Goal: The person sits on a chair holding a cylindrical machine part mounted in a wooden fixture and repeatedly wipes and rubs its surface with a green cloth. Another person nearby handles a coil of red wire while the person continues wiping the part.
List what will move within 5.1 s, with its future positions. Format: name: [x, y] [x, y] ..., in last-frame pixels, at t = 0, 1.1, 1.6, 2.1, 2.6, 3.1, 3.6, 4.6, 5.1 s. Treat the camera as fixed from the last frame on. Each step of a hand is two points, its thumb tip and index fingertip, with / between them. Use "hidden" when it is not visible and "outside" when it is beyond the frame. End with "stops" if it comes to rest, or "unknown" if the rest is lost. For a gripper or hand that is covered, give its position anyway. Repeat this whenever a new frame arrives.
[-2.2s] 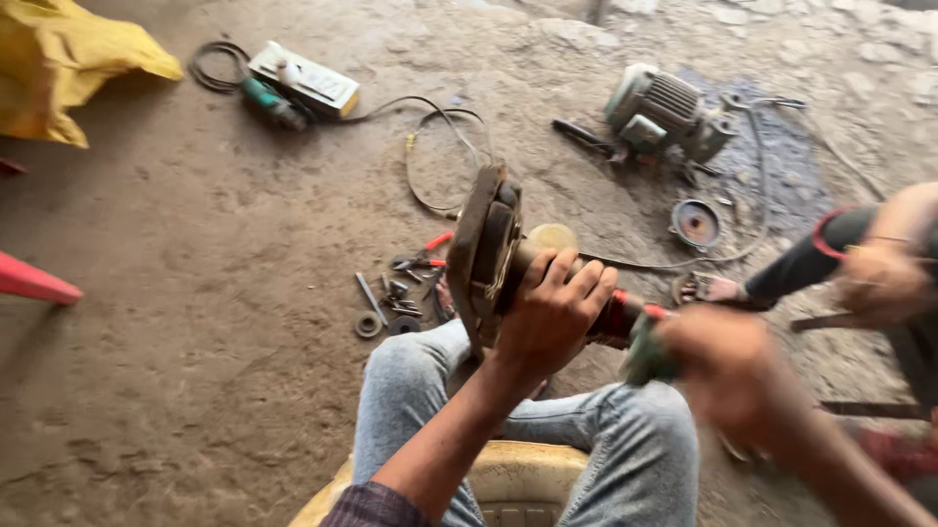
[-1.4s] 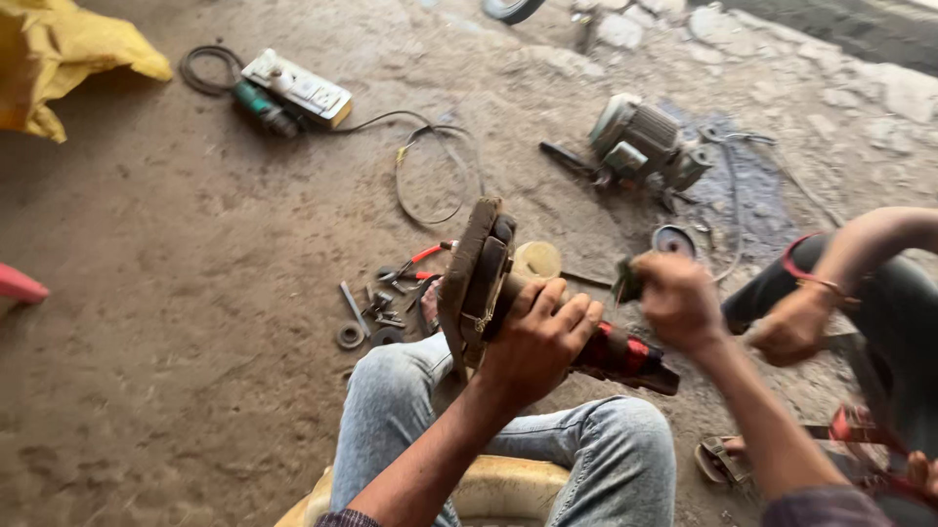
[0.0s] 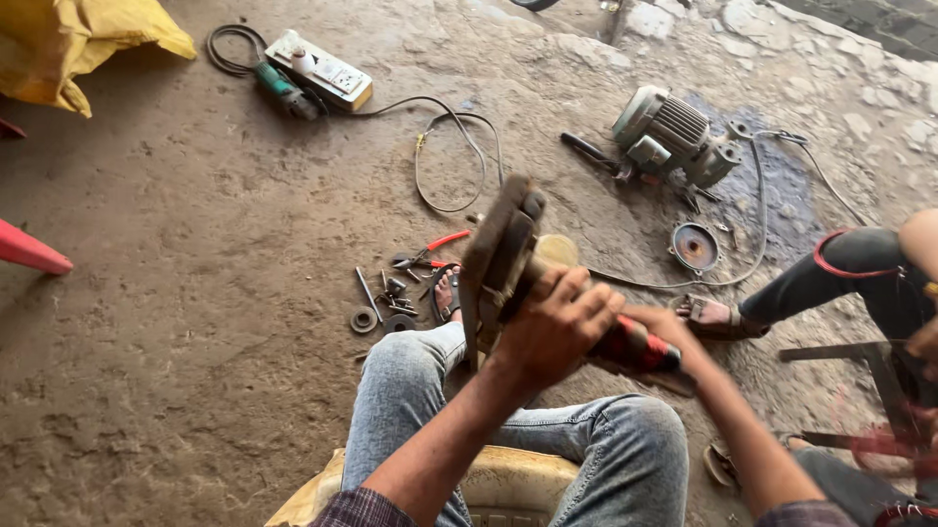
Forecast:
wooden fixture with red-wound cylinder: [533, 293] [537, 283] [536, 287] [538, 286] [517, 275] [517, 297] [544, 301] [525, 265] [528, 293]
green cloth: hidden [658, 326] [639, 386] [591, 414] [589, 372] [625, 329] [667, 280] [581, 398] [612, 344]
left hand: [597, 325]/[616, 292] [598, 320]/[617, 289] [601, 320]/[616, 286] [604, 313]/[618, 281] [580, 302]/[597, 269] [579, 327]/[602, 296] [611, 332]/[629, 300] [592, 288]/[608, 257] [592, 329]/[610, 298]
right hand: [603, 328]/[586, 305] [701, 324]/[672, 320] [674, 393]/[653, 385] [599, 415]/[602, 408] [592, 367]/[587, 365] [604, 344]/[608, 320] [693, 283]/[678, 276] [587, 396]/[585, 396] [596, 378]/[593, 376]

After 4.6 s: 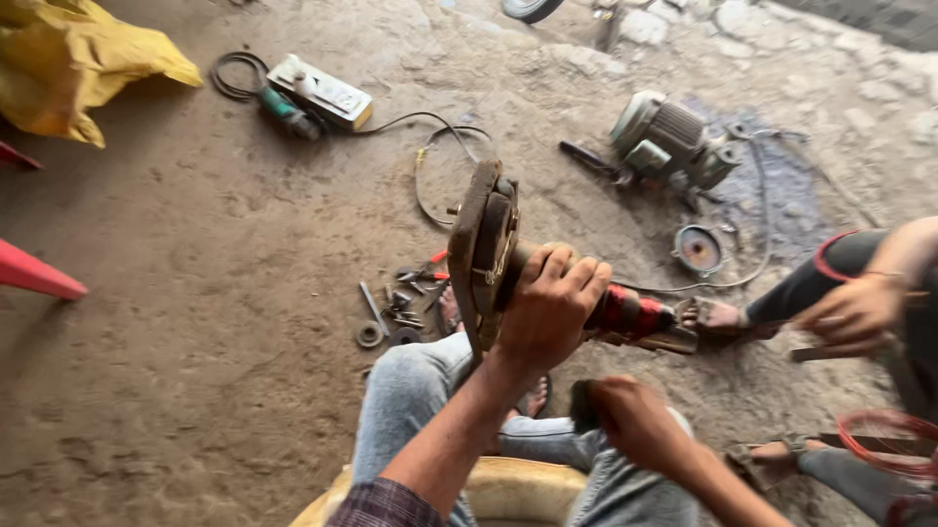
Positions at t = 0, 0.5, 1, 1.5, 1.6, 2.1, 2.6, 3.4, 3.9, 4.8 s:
wooden fixture with red-wound cylinder: [522, 275] [525, 303] [529, 308] [530, 304] [535, 310] [523, 287] [528, 284] [537, 298] [522, 287] [514, 285]
green cloth: [585, 405] [613, 350] [643, 293] [649, 324] [645, 297] [646, 345] [595, 427] [678, 301] [640, 383] [638, 368]
left hand: [588, 296]/[602, 265] [591, 336]/[607, 305] [595, 343]/[612, 310] [596, 335]/[610, 301] [602, 342]/[615, 313] [591, 327]/[604, 291] [590, 312]/[607, 282] [597, 335]/[619, 301] [591, 318]/[604, 287] [583, 332]/[594, 288]
right hand: [591, 404]/[589, 403] [600, 385]/[596, 383] [650, 287]/[640, 289] [681, 313]/[658, 308] [659, 290]/[643, 285] [690, 348]/[660, 340] [613, 426]/[617, 423] [704, 307]/[683, 306] [659, 396]/[649, 394] [664, 365]/[643, 367]

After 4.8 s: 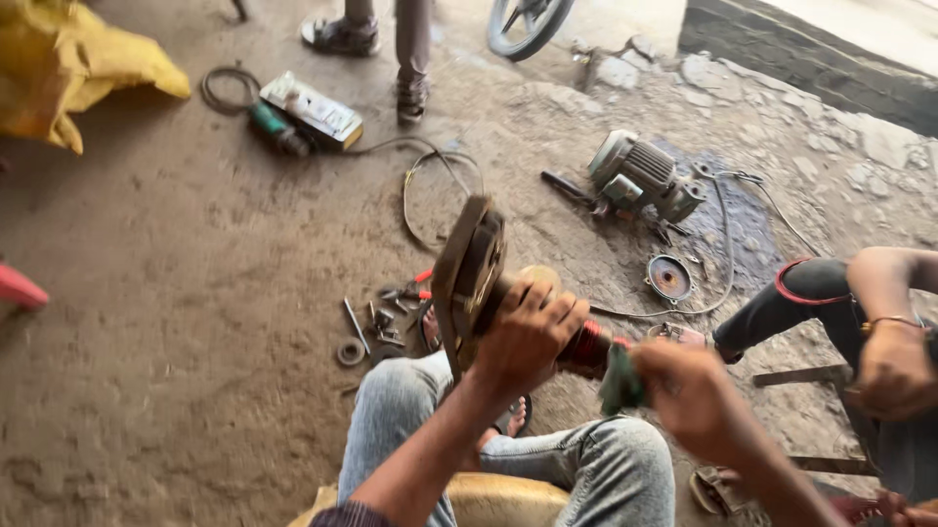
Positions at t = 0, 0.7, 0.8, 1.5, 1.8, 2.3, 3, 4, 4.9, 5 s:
wooden fixture with red-wound cylinder: [504, 302] [518, 305] [526, 315] [524, 324] [516, 310] [516, 323] [530, 328] [514, 335] [498, 304] [499, 301]
green cloth: [621, 381] [634, 391] [661, 316] [632, 309] [569, 439] [589, 393] [617, 326] hidden [557, 411] [552, 426]
left hand: [568, 347]/[579, 305] [581, 336]/[599, 309] [583, 347]/[600, 320] [581, 354]/[599, 327] [574, 337]/[591, 308] [572, 352]/[590, 323] [592, 360]/[608, 333] [579, 374]/[592, 346] [554, 333]/[574, 303] [552, 336]/[575, 305]
right hand: [645, 377]/[626, 379] [665, 391]/[649, 391] [690, 314]/[675, 310] [655, 307]/[649, 309] [587, 442]/[584, 433] [585, 368]/[572, 365] [618, 317]/[604, 315] [572, 406]/[574, 396] [562, 406]/[562, 403] [561, 421]/[562, 410]

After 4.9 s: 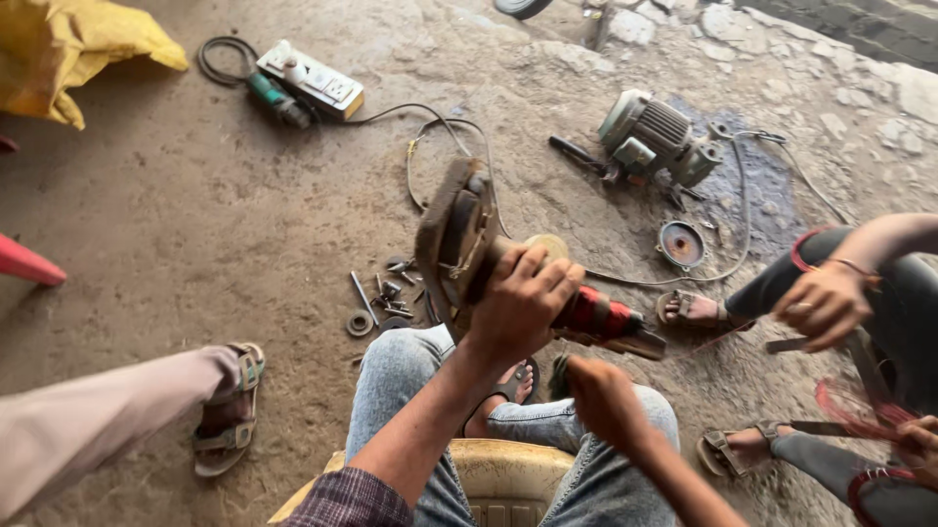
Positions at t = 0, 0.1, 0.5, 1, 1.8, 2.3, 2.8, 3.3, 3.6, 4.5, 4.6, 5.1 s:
wooden fixture with red-wound cylinder: [498, 269] [500, 267] [521, 287] [521, 299] [524, 298] [534, 302] [529, 278] [539, 292] [535, 302] [556, 280] [550, 276] [484, 263]
green cloth: [561, 376] [557, 390] [569, 400] [651, 288] [614, 310] [643, 288] [595, 384] [641, 310] [627, 290] [620, 354] [629, 337] [580, 303]
left hand: [555, 298]/[576, 267] [553, 301]/[577, 269] [580, 307]/[596, 276] [576, 334]/[600, 300] [584, 328]/[602, 301] [591, 335]/[608, 301] [584, 305]/[603, 274] [602, 310]/[609, 281] [602, 324]/[609, 296] [602, 289]/[604, 251] [597, 308]/[604, 266] [548, 279]/[546, 237]
right hand: [566, 371]/[566, 368] [565, 385]/[567, 375] [577, 390]/[573, 378] [674, 282]/[665, 271] [614, 313]/[601, 305] [652, 297]/[640, 280] [607, 383]/[597, 366] [664, 293]/[651, 289] [632, 295]/[622, 284] [642, 363]/[635, 357] [643, 331]/[632, 327] [597, 295]/[590, 292]

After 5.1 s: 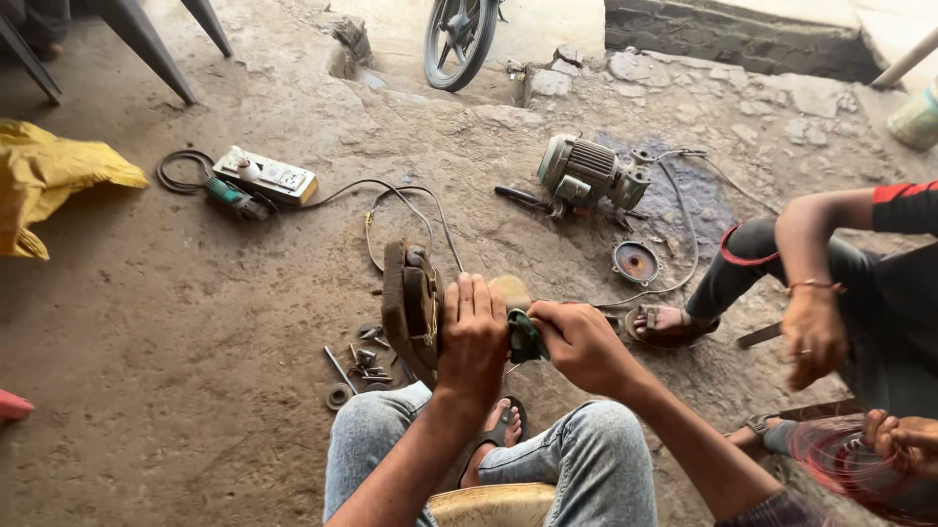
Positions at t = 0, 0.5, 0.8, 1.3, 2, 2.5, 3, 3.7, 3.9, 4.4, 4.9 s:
wooden fixture with red-wound cylinder: [432, 316] [477, 315] [513, 311] [513, 312] [484, 321] [489, 288] [453, 301] [477, 305] [480, 284] [488, 305] [509, 306]
green cloth: [525, 337] [563, 329] [591, 330] [580, 343] [526, 304] [559, 360] [506, 370] [523, 397] [528, 406] [551, 337] [573, 271]
left hand: [496, 319]/[485, 281] [527, 309]/[516, 273] [554, 318]/[547, 281] [536, 319]/[529, 290] [512, 334]/[522, 314] [524, 298]/[535, 276] [481, 303]/[487, 283] [487, 302]/[473, 279] [490, 281]/[475, 266] [499, 306]/[489, 275] [520, 310]/[509, 281]
right hand: [537, 327]/[532, 324] [579, 316]/[569, 307] [607, 320]/[600, 318] [600, 335]/[585, 334] [521, 318]/[521, 308] [581, 365]/[562, 372] [508, 368]/[492, 367] [534, 354]/[524, 356] [542, 400]/[542, 398] [542, 291]/[537, 294] [596, 265]/[576, 257]

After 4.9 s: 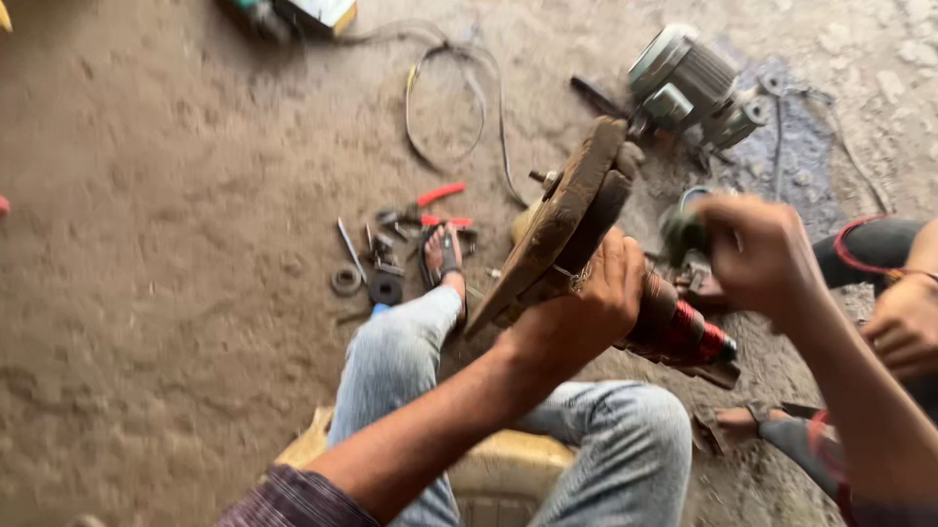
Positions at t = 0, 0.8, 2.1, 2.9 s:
wooden fixture with red-wound cylinder: [601, 263] [602, 246] [569, 231] [561, 250]
green cloth: [682, 231] hidden [569, 343] hidden
left hand: [613, 272]/[613, 232] [615, 250]/[615, 228] [594, 238]/[597, 189] [582, 266]/[588, 220]
right hand: [717, 233]/[693, 215] [608, 297]/[606, 283] [578, 344]/[571, 342] [594, 306]/[570, 304]

